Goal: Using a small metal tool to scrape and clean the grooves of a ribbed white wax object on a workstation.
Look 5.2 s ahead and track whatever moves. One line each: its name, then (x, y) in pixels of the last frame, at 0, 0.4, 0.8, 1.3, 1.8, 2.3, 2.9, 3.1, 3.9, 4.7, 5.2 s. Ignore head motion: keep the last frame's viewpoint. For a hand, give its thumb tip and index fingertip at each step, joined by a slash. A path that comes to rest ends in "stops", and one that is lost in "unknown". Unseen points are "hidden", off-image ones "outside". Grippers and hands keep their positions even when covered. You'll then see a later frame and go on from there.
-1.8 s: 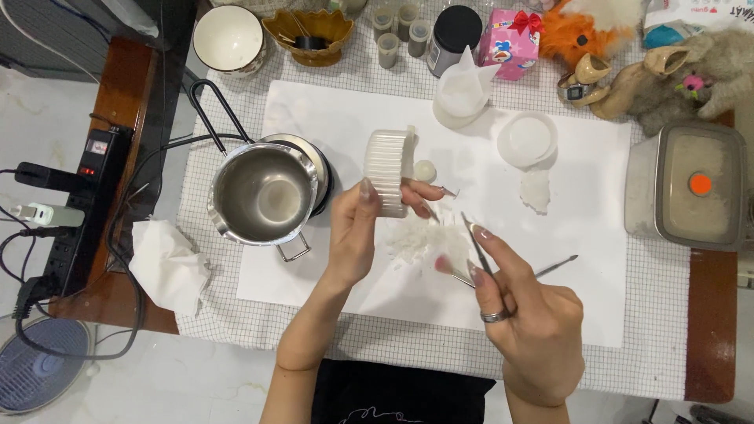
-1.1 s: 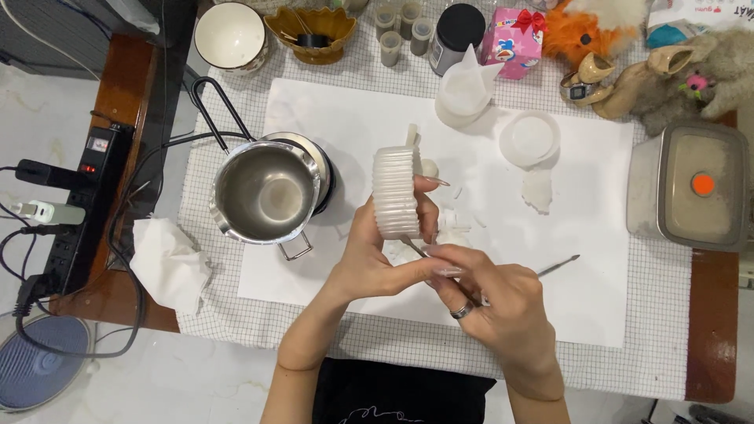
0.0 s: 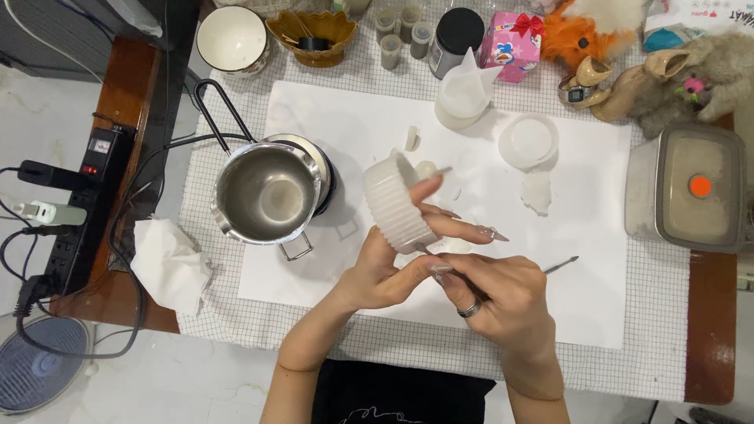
ribbed white wax ring: (397, 204) (390, 209) (388, 211) (380, 215) (376, 219) (373, 221) (371, 221) (370, 221) (380, 218) (372, 223) (368, 223)
left hand: (446, 256)/(451, 187) (438, 262)/(413, 168) (439, 262)/(452, 212) (435, 264)/(438, 250) (436, 262)/(434, 250) (440, 264)/(436, 256) (440, 259)/(431, 248) (443, 257)/(431, 246) (444, 261)/(444, 230) (436, 274)/(437, 255) (435, 264)/(429, 252)
right hand: (443, 269)/(439, 262) (442, 275)/(431, 266) (442, 275)/(433, 268) (441, 279)/(436, 267) (440, 275)/(447, 275) (443, 270)/(467, 292) (442, 267)/(447, 281) (441, 267)/(446, 278) (445, 269)/(437, 269) (442, 271)/(449, 289) (437, 268)/(443, 278)

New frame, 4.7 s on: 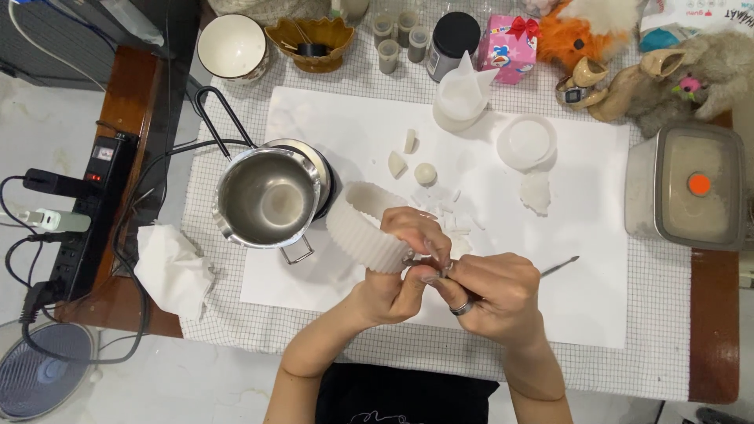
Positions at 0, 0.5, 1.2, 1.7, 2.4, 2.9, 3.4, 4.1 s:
ribbed white wax ring: (368, 226) (363, 226) (357, 228) (354, 229) (385, 192) (409, 194) (407, 192) (394, 200)
small metal scraping tool: (436, 266) (433, 264) (431, 260) (430, 256) hidden hidden hidden (452, 256)
left hand: (431, 275)/(433, 256) (430, 266)/(424, 254) (422, 252)/(416, 247) (421, 248)/(412, 242) (444, 223)/(437, 219) (443, 226)/(464, 220) (453, 236)/(465, 212) (437, 265)/(451, 202)
right hand: (438, 273)/(446, 290) (434, 269)/(440, 280) (430, 263)/(434, 271) (430, 256)/(430, 263) (553, 299)/(532, 300) unknown

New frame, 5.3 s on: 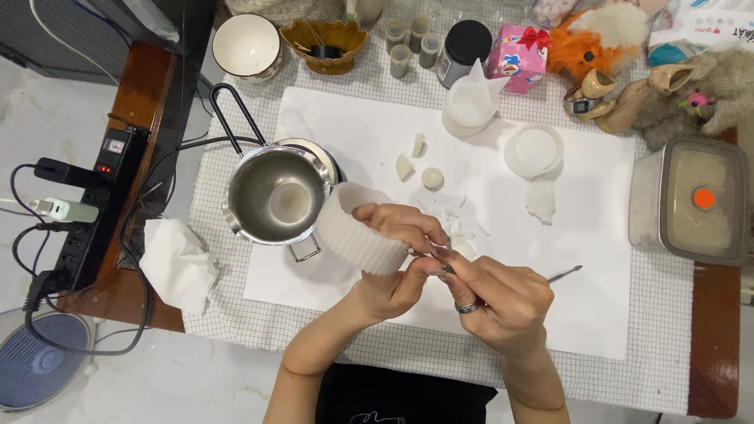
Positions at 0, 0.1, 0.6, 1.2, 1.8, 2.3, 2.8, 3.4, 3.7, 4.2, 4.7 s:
ribbed white wax ring: (360, 228) (361, 228) (375, 229) (359, 231) (355, 233) (384, 209) (389, 222) (362, 229) (360, 229) (381, 211) (395, 214)
small metal scraping tool: (441, 264) (440, 263) (441, 275) (430, 264) (427, 259) (438, 251) (446, 272) (432, 268) (431, 263) (455, 249) (450, 258)
left hand: (440, 258)/(430, 255) (441, 258)/(432, 253) (441, 274)/(440, 270) (425, 261)/(423, 262) (420, 255)/(421, 249) (443, 249)/(440, 206) (445, 275)/(466, 242) (430, 277)/(434, 262) (427, 273)/(432, 256) (458, 263)/(435, 209) (457, 260)/(462, 229)
right hand: (451, 266)/(447, 250) (453, 266)/(447, 252) (452, 281)/(446, 267) (439, 266)/(440, 260) (434, 259)/(427, 252) (447, 257)/(439, 247) (452, 273)/(441, 264) (445, 268)/(440, 258) (441, 265)/(436, 252) (457, 255)/(453, 247) (458, 260)/(451, 252)

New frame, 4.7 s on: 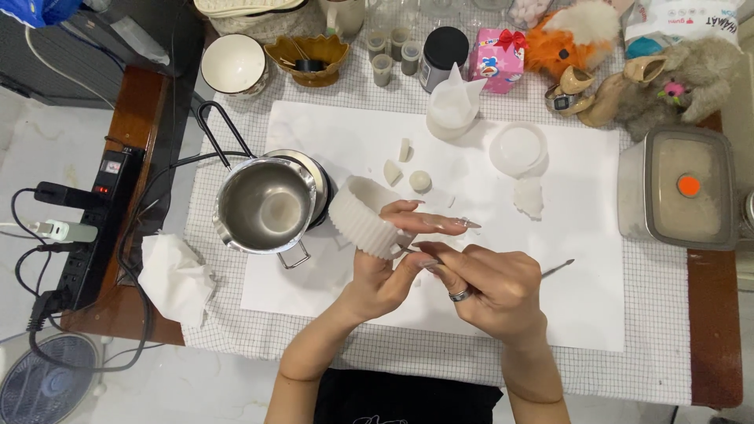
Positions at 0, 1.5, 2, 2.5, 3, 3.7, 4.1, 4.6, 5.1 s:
ribbed white wax ring: (370, 218) (357, 208) (355, 223) (351, 224) (346, 225) (341, 230) (338, 232) (366, 214) (356, 222)
left hand: (432, 260)/(435, 229) (427, 243)/(409, 201) (426, 264)/(426, 242) (423, 260)/(417, 240) (415, 256)/(407, 239) (408, 253)/(401, 238) (406, 250)/(400, 236) (432, 259)/(431, 226) (411, 260)/(412, 242)
right hand: (436, 260)/(429, 252) (428, 251)/(421, 237) (427, 264)/(418, 255) (431, 259)/(426, 251) (427, 253)/(421, 251) (422, 251)/(418, 258) (422, 252)/(418, 252) (430, 261)/(420, 261) (423, 256)/(422, 260)

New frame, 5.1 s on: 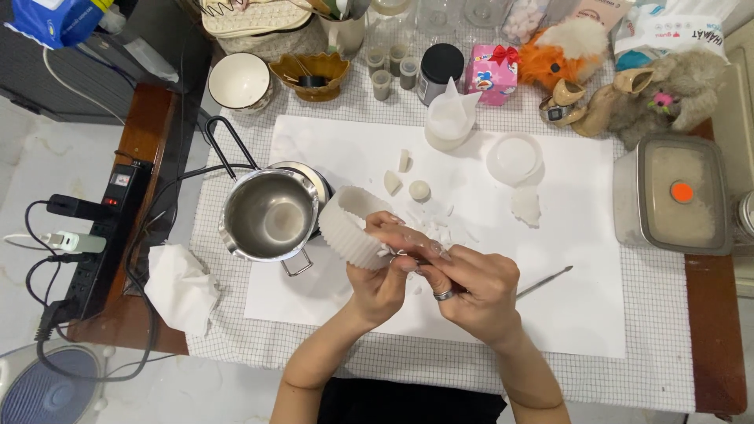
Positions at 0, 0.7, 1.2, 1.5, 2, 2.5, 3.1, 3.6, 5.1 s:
ribbed white wax ring: (358, 227) (374, 209) (391, 196) (379, 195) (382, 204) (380, 208) (356, 231) (351, 229) (348, 240)
small metal scraping tool: (418, 260) (429, 234) (449, 240) (451, 240) (455, 250) (441, 254) (422, 269) (420, 263) (415, 271)
left hand: (411, 263)/(412, 246) (428, 246)/(419, 208) (434, 236)/(426, 177) (426, 232)/(417, 188) (426, 235)/(429, 217) (423, 267)/(424, 195) (416, 277)/(418, 256) (413, 275)/(415, 246) (412, 283)/(408, 264)
right hand: (423, 260)/(422, 264) (436, 241)/(429, 248) (464, 246)/(459, 250) (459, 248)/(455, 252) (465, 257)/(465, 251) (450, 260)/(443, 250) (431, 270)/(429, 274) (427, 264)/(428, 273) (422, 269)/(421, 273)

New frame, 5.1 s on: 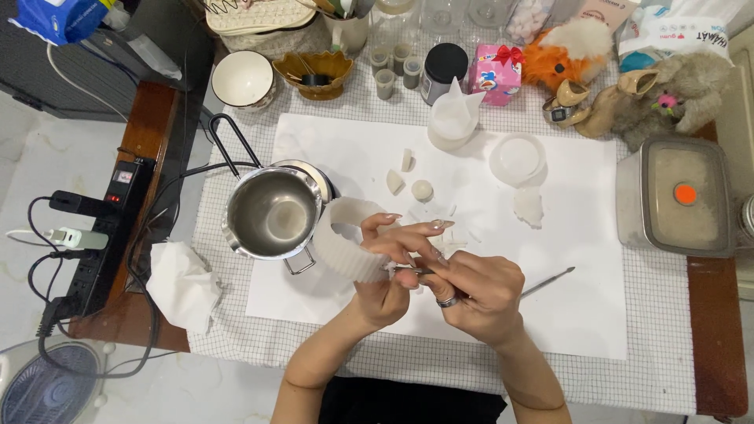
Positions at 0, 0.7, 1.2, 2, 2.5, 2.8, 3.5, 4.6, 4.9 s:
ribbed white wax ring: (352, 239) (365, 214) (382, 216) (353, 232) (347, 237) (377, 208) (393, 209) (364, 219) (362, 219)
small metal scraping tool: (418, 271) (432, 243) (430, 260) (410, 263) (409, 263) (441, 234) (442, 244) (416, 252) (417, 250)
left hand: (416, 283)/(412, 264) (426, 249)/(400, 205) (426, 259)/(435, 229) (399, 265)/(395, 256) (396, 259)/(388, 258) (440, 244)/(420, 213) (409, 257)/(435, 215) (407, 253)/(408, 240) (406, 247)/(404, 238)
right hand: (426, 269)/(424, 272) (437, 247)/(436, 257) (432, 260)/(427, 263) (417, 263)/(418, 264) (416, 260)/(416, 262) (440, 237)/(443, 249) (453, 248)/(449, 249) (428, 252)/(428, 253) (426, 249)/(427, 249)

